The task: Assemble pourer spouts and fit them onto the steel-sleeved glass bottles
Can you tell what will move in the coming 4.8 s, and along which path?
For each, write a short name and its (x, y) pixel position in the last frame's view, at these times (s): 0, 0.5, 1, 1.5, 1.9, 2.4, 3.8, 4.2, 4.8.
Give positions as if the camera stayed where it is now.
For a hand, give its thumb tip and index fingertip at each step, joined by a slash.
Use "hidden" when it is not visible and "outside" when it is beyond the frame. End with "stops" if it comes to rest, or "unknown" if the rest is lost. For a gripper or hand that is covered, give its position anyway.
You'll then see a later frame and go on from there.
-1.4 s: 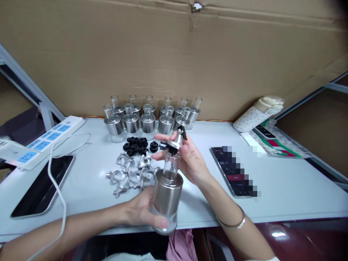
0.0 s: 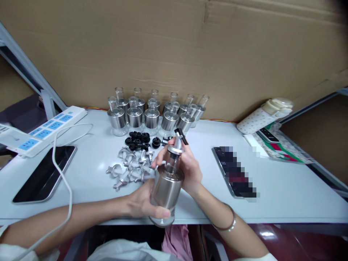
steel-sleeved glass bottle: (167, 190) (187, 161) (205, 126) (199, 120) (197, 122) stops
silver pourer spout with black flap: (177, 146) (202, 112) (224, 108) (211, 106) stops
silver pourer spout: (156, 168) (156, 168) (156, 168) (156, 168) (156, 168) (159, 171) (163, 174) stops
left hand: (172, 215)/(173, 203) (167, 216)/(179, 184) (168, 201)/(177, 188) (173, 203)/(177, 190) (177, 202)/(172, 203) (177, 193)/(173, 199) (170, 179)/(170, 179) (166, 175)/(166, 183) (167, 176)/(166, 184)
right hand: (179, 153)/(169, 144) (203, 163)/(182, 134) (201, 122)/(213, 117) (195, 124)/(204, 115) (166, 154)/(165, 153) (161, 171)/(162, 169) (164, 169)/(161, 168) (172, 169)/(169, 166) (169, 167)/(166, 165)

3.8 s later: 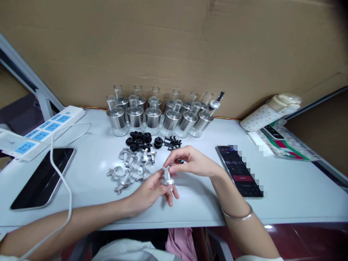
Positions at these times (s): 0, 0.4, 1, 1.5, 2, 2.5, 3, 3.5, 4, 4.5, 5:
silver pourer spout: (167, 177) (165, 176) (165, 177) (165, 179) (165, 184) (163, 184) (186, 158) (169, 142) (176, 148) (179, 150) (169, 157)
small black spout tip: hidden (173, 166) (171, 167) (171, 170) (173, 173) (172, 174) (200, 152) (198, 150) (196, 148) (194, 145) (181, 159)
black round stopper: hidden hidden hidden hidden hidden hidden hidden (145, 147) (146, 149) (154, 149) (158, 157)
left hand: (175, 183)/(174, 181) (170, 179)/(170, 186) (172, 180)/(170, 187) (173, 182)/(171, 190) (172, 186)/(178, 194) (172, 186)/(169, 199) (147, 159)/(148, 162) (146, 148)/(150, 147) (153, 152)/(154, 141) (155, 156)/(151, 151) (157, 163)/(159, 155)
right hand: (168, 172)/(164, 170) (175, 170)/(172, 167) (173, 170)/(170, 167) (172, 176)/(171, 170) (175, 173)/(158, 175) (178, 185)/(159, 178) (203, 156)/(189, 153) (173, 129)/(169, 138) (184, 131)/(177, 145) (194, 147)/(181, 147) (180, 169)/(174, 156)

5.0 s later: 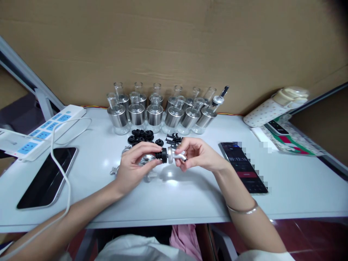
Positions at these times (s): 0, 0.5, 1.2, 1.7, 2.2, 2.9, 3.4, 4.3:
silver pourer spout: (174, 155) (173, 160) (168, 160) (162, 151) (162, 151) (163, 153) (162, 156) (161, 158)
small black spout tip: (185, 157) (186, 166) (179, 166) hidden hidden hidden hidden hidden
left hand: (161, 161)/(162, 154) (161, 162)/(162, 159) (158, 160)/(161, 159) (157, 157)/(161, 151) (154, 152)/(154, 149) (160, 161)/(156, 155) (159, 165)/(152, 157) (158, 166)/(149, 161)
right hand: (185, 167)/(179, 154) (185, 175)/(181, 161) (179, 175)/(174, 160) (164, 157)/(163, 151) (166, 152)/(168, 151) (166, 161)/(158, 152) (165, 166)/(160, 156) (165, 168)/(165, 158)

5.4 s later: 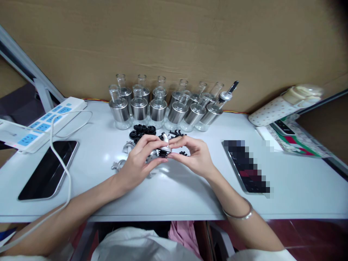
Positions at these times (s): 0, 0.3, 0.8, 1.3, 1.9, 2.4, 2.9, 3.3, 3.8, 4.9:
silver pourer spout: (165, 144) (165, 146) (168, 154) (172, 154) (171, 153) (171, 154) (173, 160) (178, 169) (180, 167) (190, 144)
black round stopper: (163, 154) (163, 154) (166, 162) (169, 164) (167, 162) (167, 163) (169, 170) (171, 179) (173, 177) hidden
black spout flap lever: (176, 146) (176, 146) (178, 145) (179, 144) (178, 143) (176, 143) (179, 149) (183, 158) (189, 153) (198, 142)
left hand: (166, 157)/(167, 146) (166, 159)/(169, 150) (167, 162)/(171, 158) (169, 165)/(174, 160) (170, 164)/(173, 155) (168, 164)/(172, 156) (170, 173)/(175, 164) (172, 181)/(179, 174) (171, 177)/(184, 169) (186, 226)/(185, 226)
right hand: (166, 156)/(170, 153) (186, 134)/(185, 136) (189, 145)/(186, 147) (182, 141)/(191, 141) (179, 149)/(188, 147) (177, 152)/(186, 152) (183, 154)/(183, 154) (190, 173)/(171, 164) (186, 175)/(176, 165) (188, 131)/(194, 152)

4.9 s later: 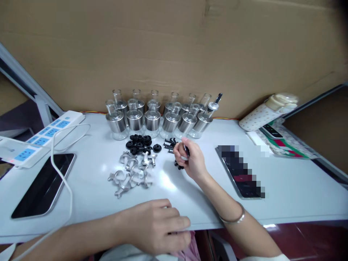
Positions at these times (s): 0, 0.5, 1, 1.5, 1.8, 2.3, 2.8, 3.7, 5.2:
steel-sleeved glass bottle: (187, 123) (187, 123) (194, 119) (177, 164) (172, 181) (171, 181) (171, 183) (172, 185) (173, 186)
silver pourer spout: (183, 152) (204, 116) (219, 114) (208, 135) (194, 138) (189, 135) (188, 138) (188, 139) (186, 145)
black round stopper: hidden hidden hidden hidden hidden (183, 142) (184, 144) (185, 144) (182, 152)
black spout flap lever: (187, 151) (210, 111) (228, 109) (221, 128) (205, 132) (197, 127) (195, 129) (192, 129) (189, 135)
left hand: (182, 235)/(182, 235) (178, 219)/(186, 217) (176, 207)/(182, 199) (176, 198)/(174, 167) (180, 206)/(177, 187) (179, 206)/(177, 188) (179, 206)/(173, 190) (177, 207)/(175, 193) (180, 208)/(175, 196)
right hand: (180, 140)/(188, 160) (197, 114)/(201, 109) (205, 110)/(217, 105) (187, 143)/(203, 135) (178, 156)/(191, 139) (195, 132)/(183, 132) (193, 135)/(183, 137) (194, 132)/(180, 138) (188, 144)/(179, 144)

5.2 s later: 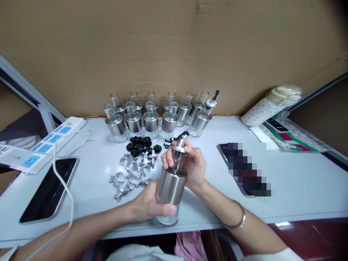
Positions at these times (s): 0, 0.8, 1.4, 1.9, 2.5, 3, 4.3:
steel-sleeved glass bottle: (171, 187) (177, 169) (201, 127) (189, 126) (187, 123) stops
silver pourer spout: (180, 146) (192, 128) (221, 118) (200, 117) (195, 106) (194, 104) (194, 104)
black spout flap lever: (182, 136) (196, 116) (231, 114) (206, 114) (198, 100) (196, 96) (196, 96)
silver pourer spout: (152, 158) (152, 158) (152, 158) (152, 158) (152, 158) (152, 158) (160, 168)
left hand: (179, 209)/(175, 198) (174, 196)/(172, 173) (171, 182)/(174, 177) (172, 182)/(176, 180) (174, 185)/(177, 181) (178, 190)/(178, 190) (156, 165)/(156, 166)
right hand: (184, 145)/(175, 145) (184, 145)/(189, 128) (205, 126)/(220, 116) (189, 124)/(200, 115) (182, 128)/(200, 105) (180, 133)/(177, 131) (161, 171)/(173, 167)

